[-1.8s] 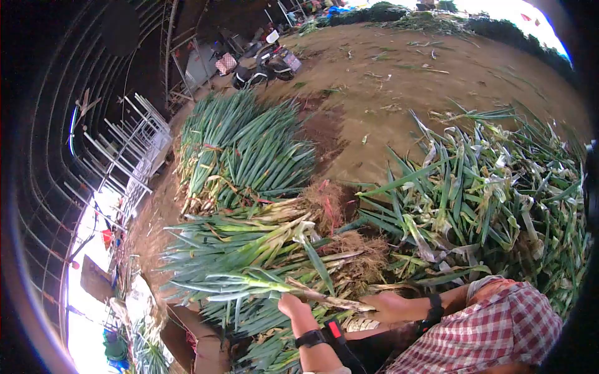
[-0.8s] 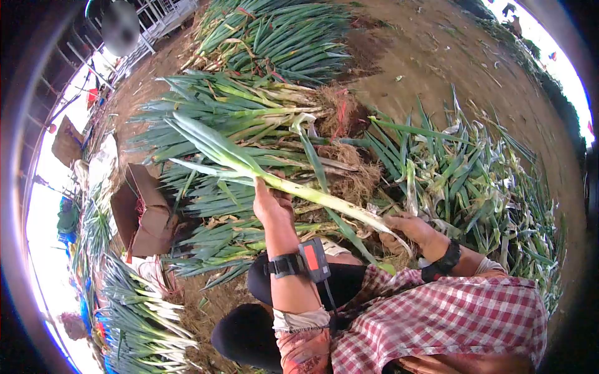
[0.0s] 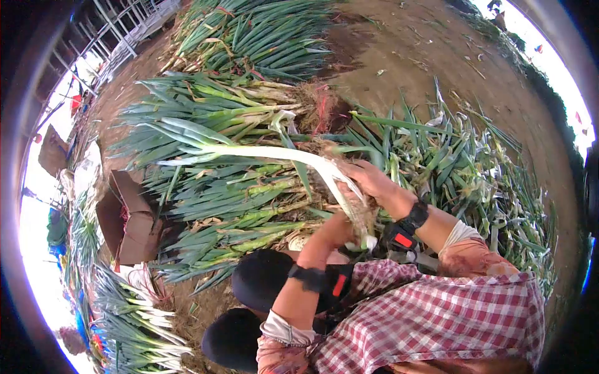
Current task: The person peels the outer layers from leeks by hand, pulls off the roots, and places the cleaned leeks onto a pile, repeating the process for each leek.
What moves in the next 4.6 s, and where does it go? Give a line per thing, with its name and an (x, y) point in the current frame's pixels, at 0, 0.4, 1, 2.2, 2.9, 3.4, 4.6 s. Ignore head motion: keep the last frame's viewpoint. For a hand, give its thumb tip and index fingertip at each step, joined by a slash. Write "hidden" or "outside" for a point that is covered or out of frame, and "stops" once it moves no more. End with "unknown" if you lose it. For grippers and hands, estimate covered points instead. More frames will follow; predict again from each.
leek with green leaves: (257, 151) (255, 183) (254, 192) (256, 148) (249, 195) (61, 249) hidden
left hand: (364, 232)/(368, 210) (251, 180)/(270, 172) (246, 182)/(261, 184) (301, 167)/(291, 165) (254, 178)/(263, 188) (70, 254)/(74, 253) (129, 324)/(129, 321)
right hand: (340, 163)/(335, 178) (332, 203)/(330, 203) (342, 218)/(333, 215) (234, 146)/(251, 132) (354, 258)/(358, 245) (315, 265)/(312, 258) (283, 251)/(290, 248)

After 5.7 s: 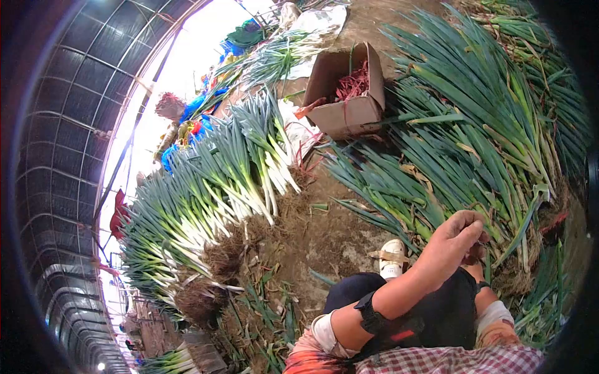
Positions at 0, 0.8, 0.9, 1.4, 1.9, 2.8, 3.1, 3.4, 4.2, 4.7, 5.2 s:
leek with green leaves: hidden (506, 209) (505, 191) (501, 199) (585, 166) (526, 212) (513, 217) (535, 185) (529, 224) (541, 183) (534, 199)
left hand: (478, 220)/(482, 218) (508, 238)/(501, 238) (512, 231)/(507, 232) (495, 184)/(491, 207) (497, 294)/(488, 288) (532, 226)/(520, 235) (530, 328)/(528, 322) (533, 230)/(529, 231) (535, 200)/(544, 203) (529, 186)/(531, 171) (528, 197)/(529, 192)
right hand: (459, 262)/(465, 255) (509, 268)/(516, 240) (505, 269)/(512, 242) (493, 310)/(501, 295) (570, 243)/(566, 248) (517, 309)/(532, 297) (516, 288)/(516, 278) (522, 289)/(517, 288) (513, 334)/(503, 320) (530, 313)/(524, 303) (518, 316)/(510, 306)

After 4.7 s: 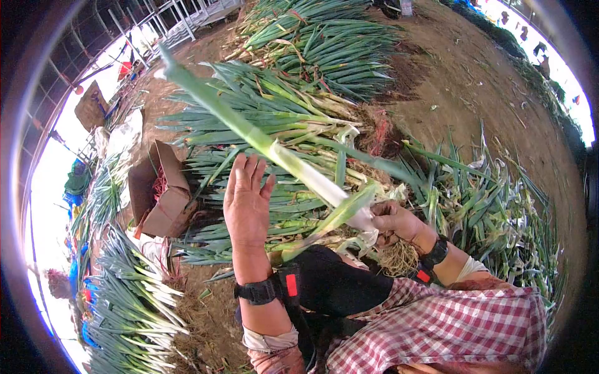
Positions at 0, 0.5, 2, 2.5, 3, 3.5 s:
leek with green leaves: (271, 150) (258, 170) (250, 181) (252, 179) (283, 107) (254, 180)
left hand: (237, 171)/(245, 157) (244, 177)/(245, 172) (235, 184)/(242, 181) (248, 185)/(252, 184) (332, 234)/(328, 230) (265, 186)/(253, 180)
right hand: (371, 220)/(362, 220) (361, 233)/(350, 234) (356, 232)/(352, 217) (355, 226)/(356, 215) (360, 191)/(359, 171) (355, 218)/(353, 207)

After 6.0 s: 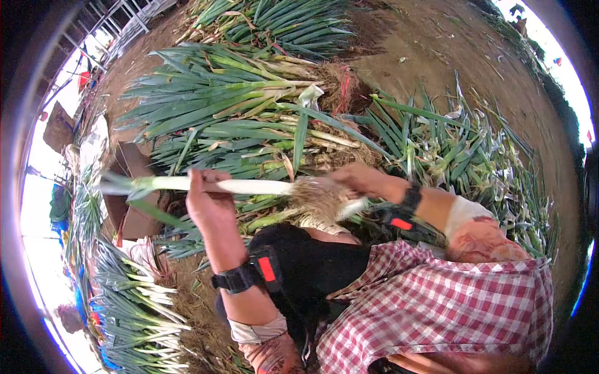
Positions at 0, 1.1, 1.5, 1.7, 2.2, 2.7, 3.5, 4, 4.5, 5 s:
leek with green leaves: (217, 185) (116, 338) hidden hidden hidden hidden hidden hidden hidden hidden
leek with green leaves: hidden hidden hidden (209, 205) (233, 180) (207, 155) (279, 133) (265, 148) (272, 140) (253, 153)
left hand: (195, 167)/(200, 172) (114, 343)/(122, 350) (124, 328)/(124, 313) (124, 278)/(131, 253) (163, 225)/(171, 218) (209, 206)/(217, 207) (263, 154)/(271, 152) (264, 168)/(271, 160) (306, 172)/(318, 175) (258, 168)/(282, 164)
right hand: (341, 178)/(335, 182) (377, 220)/(382, 215) (342, 221)/(348, 214) (315, 208)/(319, 204) (316, 198)/(312, 192) (287, 194)/(288, 180) (358, 210)/(356, 190) (347, 200)/(348, 196) (335, 192)/(338, 190) (353, 182)/(352, 198)

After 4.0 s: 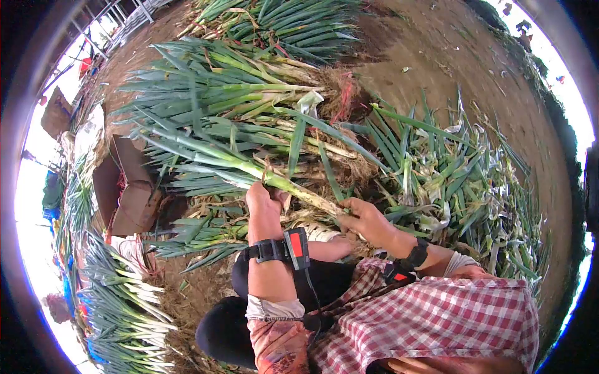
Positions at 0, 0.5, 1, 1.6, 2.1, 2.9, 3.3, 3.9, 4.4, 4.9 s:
leek with green leaves: (257, 172) (264, 173) (244, 183) (240, 182) (269, 145) (284, 191) (205, 177) (91, 326) hidden hidden
left hand: (257, 176)/(264, 168) (300, 185)/(311, 188) (250, 177)/(275, 174) (288, 180)/(294, 179) (259, 159)/(277, 157) (258, 168)/(265, 173) (216, 167)/(221, 168) (91, 341)/(99, 340) (115, 293)/(122, 266) (139, 252)/(147, 238)
right hand: (340, 217)/(341, 212) (328, 208)/(331, 206) (348, 201)/(345, 217) (333, 219)/(325, 219) (330, 186)/(333, 195) (382, 233)/(376, 229) (432, 244)/(442, 246) (402, 241)/(405, 230) (316, 219)/(324, 214) (304, 218)/(303, 211)

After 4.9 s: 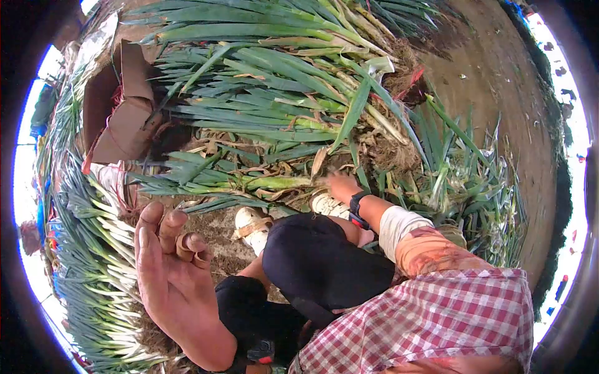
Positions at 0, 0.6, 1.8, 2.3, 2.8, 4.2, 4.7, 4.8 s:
thick double-stemmed leek: (251, 183) (243, 159) (372, 56) (320, 109) (336, 108) (330, 102) (365, 76) (354, 81)
left hand: (137, 237)/(151, 204) (195, 205)/(204, 199) (364, 182)/(356, 178) (363, 128)/(356, 128) (456, 214)/(451, 204) (357, 96)/(318, 85) (448, 235)/(440, 230) (417, 162)/(404, 161)
right hand: (331, 188)/(330, 178) (346, 190)/(346, 183) (454, 171)/(436, 168) (412, 229)/(419, 212) (417, 197)/(407, 182) (434, 232)/(434, 216) (442, 186)/(441, 176) (442, 191)/(442, 179)

